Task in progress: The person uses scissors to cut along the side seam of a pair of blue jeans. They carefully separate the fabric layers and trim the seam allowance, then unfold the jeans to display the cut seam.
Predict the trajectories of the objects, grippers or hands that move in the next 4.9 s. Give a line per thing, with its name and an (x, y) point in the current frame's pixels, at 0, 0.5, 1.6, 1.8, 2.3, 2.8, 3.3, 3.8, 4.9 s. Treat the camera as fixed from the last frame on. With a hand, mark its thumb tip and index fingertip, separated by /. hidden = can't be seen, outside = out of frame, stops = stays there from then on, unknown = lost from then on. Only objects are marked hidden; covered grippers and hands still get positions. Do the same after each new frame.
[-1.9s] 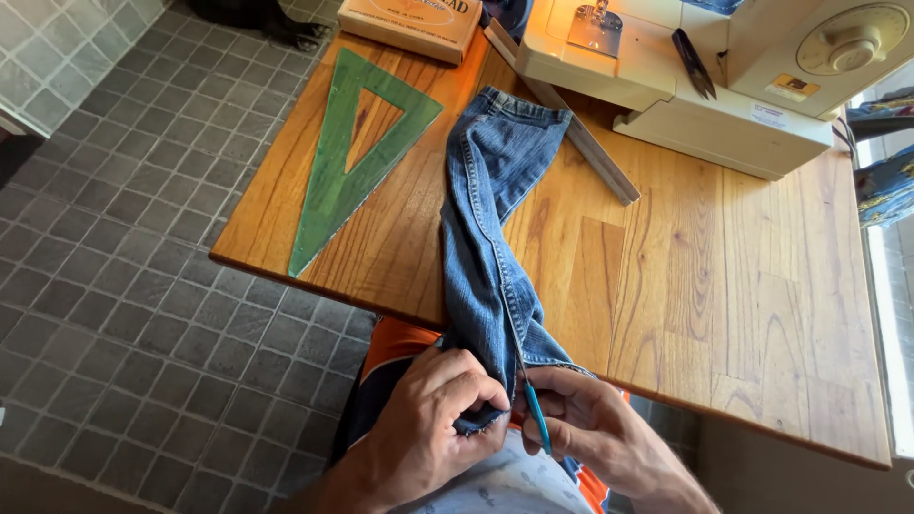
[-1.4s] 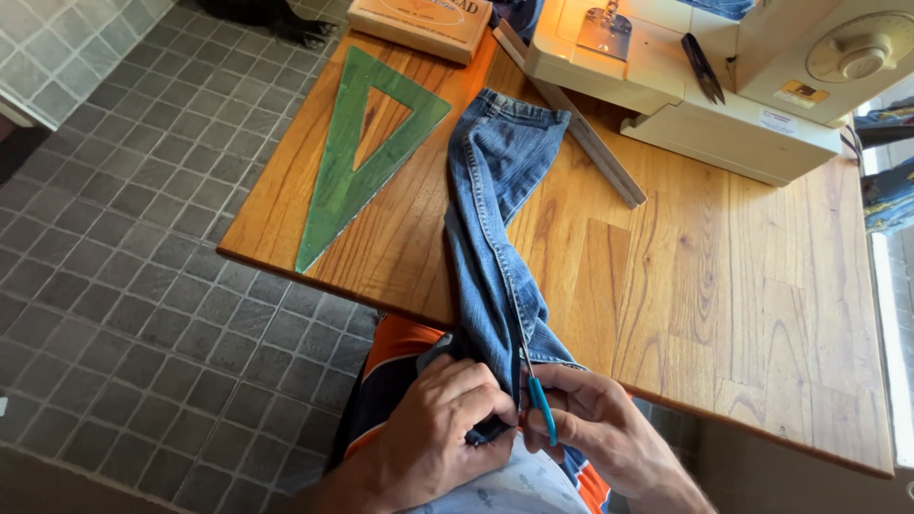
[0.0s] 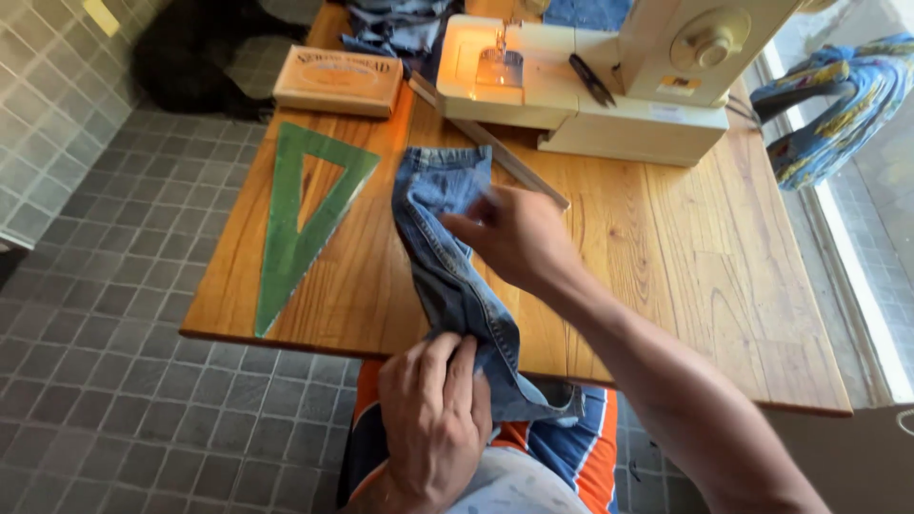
blue denim jeans leg: (457, 290) (496, 237) (540, 267) (543, 268) (564, 283) (559, 268) (552, 272) (558, 277) (540, 283)
teal-handled scissors: (585, 289) (606, 149) (609, 362) (602, 375) (597, 472) (585, 407) (585, 411) (583, 409) (574, 386)
left hand: (475, 365)/(473, 337) (471, 357)/(475, 360) (505, 317)/(528, 334) (546, 345)/(550, 339) (579, 359)/(573, 366) (567, 388)/(573, 374) (565, 400)/(568, 387) (564, 406)/(559, 396) (550, 431)/(549, 421)
right hand: (444, 220)/(485, 238) (543, 137)/(529, 139) (592, 365)/(597, 350) (591, 402)/(609, 358) outside/(571, 484) (598, 445)/(551, 417) (604, 468)/(548, 426) (599, 460)/(554, 418) (586, 425)/(551, 409)

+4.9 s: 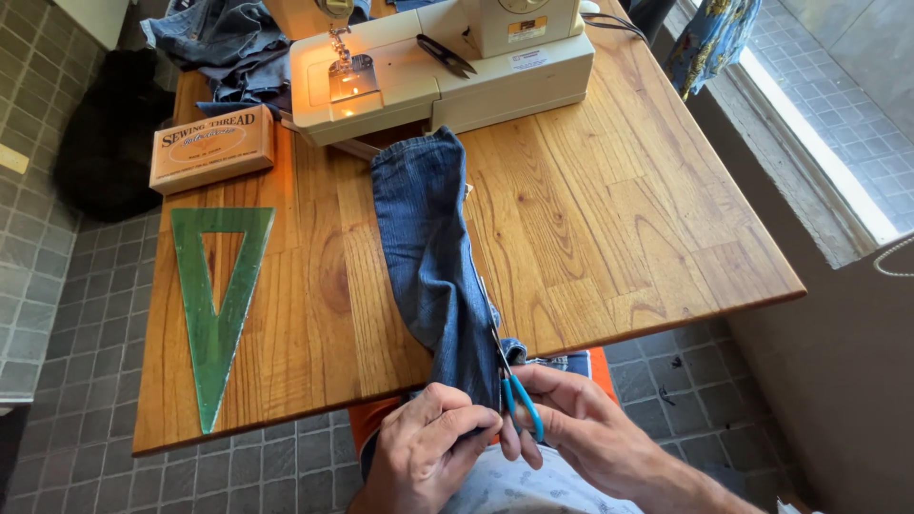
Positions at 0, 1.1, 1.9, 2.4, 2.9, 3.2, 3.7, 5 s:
blue denim jeans leg: (443, 283) (446, 276) (460, 258) (435, 289) (445, 320) (454, 327) (451, 312) (448, 330)
teal-handled scissors: (506, 374) (531, 420) (431, 98) (448, 252) (484, 286) (515, 331) (459, 344) (440, 293)
left hand: (498, 425)/(492, 418) (450, 334)/(444, 290) (446, 289)/(452, 277) (450, 292)/(427, 276) (385, 325)/(393, 324) (459, 349)/(446, 329) (467, 308)/(443, 262) (415, 276)/(401, 299)
right hand: (523, 412)/(493, 403) (569, 484)/(544, 463) (455, 131)/(458, 128) (426, 345)/(444, 274) (480, 301)/(488, 286) (500, 339)/(503, 333) (478, 328)/(462, 274) (469, 299)/(452, 255)

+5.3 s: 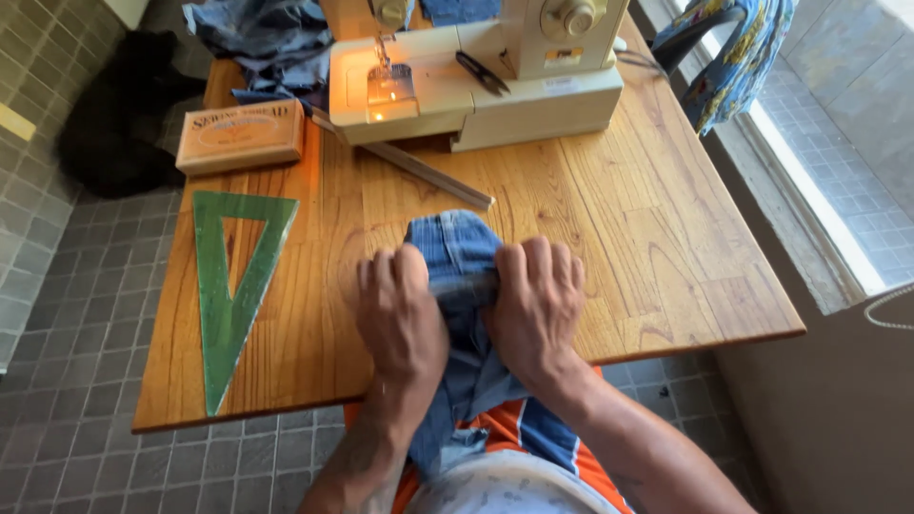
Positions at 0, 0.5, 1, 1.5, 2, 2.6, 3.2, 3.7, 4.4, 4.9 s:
blue denim jeans leg: (466, 326) (478, 316) (480, 339) (493, 357) (492, 360) (486, 362) (484, 377) (477, 383) (476, 387) (492, 361)
teal-handled scissors: (487, 296) (546, 282) (570, 497) outside (547, 488) (539, 478) (531, 473) (533, 456) (545, 439) (542, 472)
left hand: (399, 260)/(416, 278) (448, 346)/(452, 298) (499, 457)/(479, 405) (517, 457)/(521, 438) (520, 480)/(525, 453) (519, 495)/(524, 477) outside outside outside (537, 422)/(493, 386)
right hand: (506, 274)/(504, 272) (516, 395)/(543, 249) outside/(536, 478) outside outside/(522, 501) outside/(525, 497) outside/(517, 492) (543, 506)/(517, 474) (560, 489)/(527, 454) outside/(520, 492)

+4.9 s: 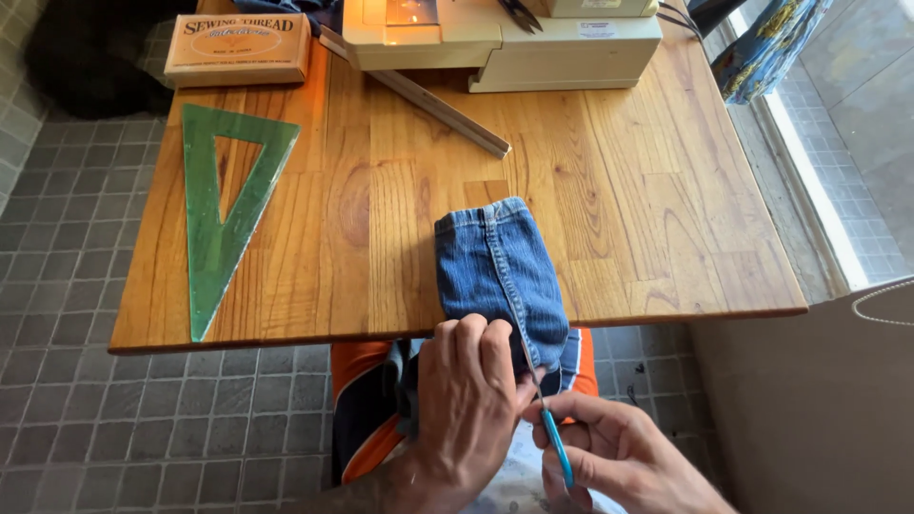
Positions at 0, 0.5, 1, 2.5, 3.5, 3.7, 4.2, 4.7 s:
blue denim jeans leg: (500, 303) (500, 305) (502, 306) (491, 302) (493, 314) (496, 305) (495, 304) (459, 325)
teal-handled scissors: (546, 411) (540, 409) (536, 397) (522, 372) (537, 368) (539, 363) (535, 357) (526, 366)
left hand: (539, 368)/(501, 326) (532, 363)/(502, 330) (512, 366)/(514, 339) (494, 374)/(507, 357) (475, 389)/(478, 383) (476, 385)/(482, 384) (465, 380)/(463, 393) (427, 352)/(407, 317)
right hand: (549, 452)/(521, 430) (548, 459)/(516, 426) (550, 440)/(515, 414) (534, 414)/(507, 392) (559, 407)/(519, 384) (558, 402)/(523, 379) (562, 400)/(523, 376) (566, 408)/(524, 386)

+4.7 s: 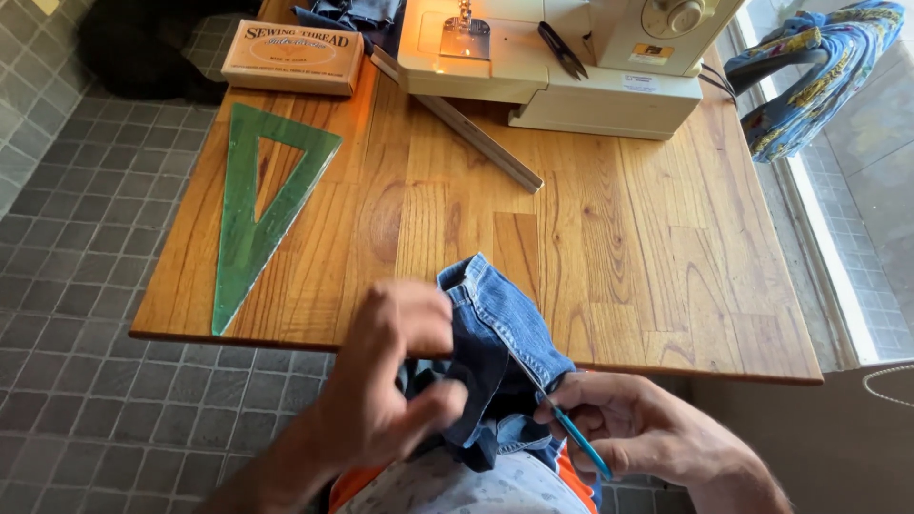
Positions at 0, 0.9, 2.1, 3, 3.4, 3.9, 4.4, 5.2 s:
blue denim jeans leg: (493, 360) (474, 388) (470, 410) (467, 404) (473, 354) (474, 348) (517, 292) (497, 269)
teal-handled scissors: (554, 410) (528, 402) (513, 405) (544, 394) (631, 248) (681, 279) stops
left hand: (459, 382)/(443, 345) (483, 372)/(506, 327) (489, 411)/(525, 339) (489, 401)/(539, 317) (517, 259)/(538, 244) (584, 224)/(555, 245) (455, 211)/(447, 189) (537, 131)/(528, 90)
right hand: (585, 456)/(540, 426) (564, 455)/(531, 416) (554, 454)/(518, 420) (562, 433)/(528, 387) (638, 290)/(641, 250) (536, 292)/(557, 250) (645, 145)/(653, 140) outside

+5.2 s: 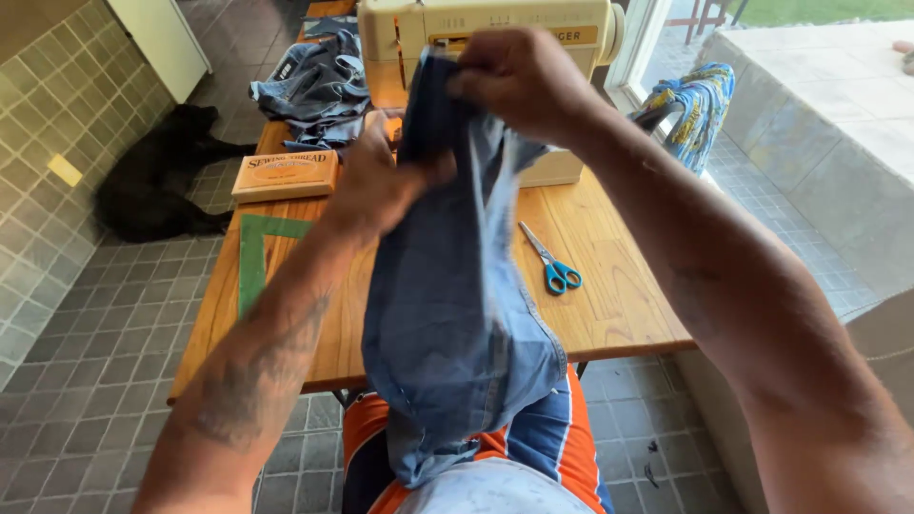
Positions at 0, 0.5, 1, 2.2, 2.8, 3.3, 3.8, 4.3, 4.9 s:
blue denim jeans leg: (450, 278) (527, 212) (466, 249) (406, 278) (430, 282) (421, 274) (417, 233) (401, 224) (385, 234)
left hand: (448, 176)/(441, 155) (291, 305)/(311, 288) (122, 219)/(135, 203) (177, 137)/(190, 147) (299, 251)/(279, 219) (320, 281)/(314, 284) (268, 190)/(264, 192) (537, 331)/(483, 272) (404, 315)/(387, 300)

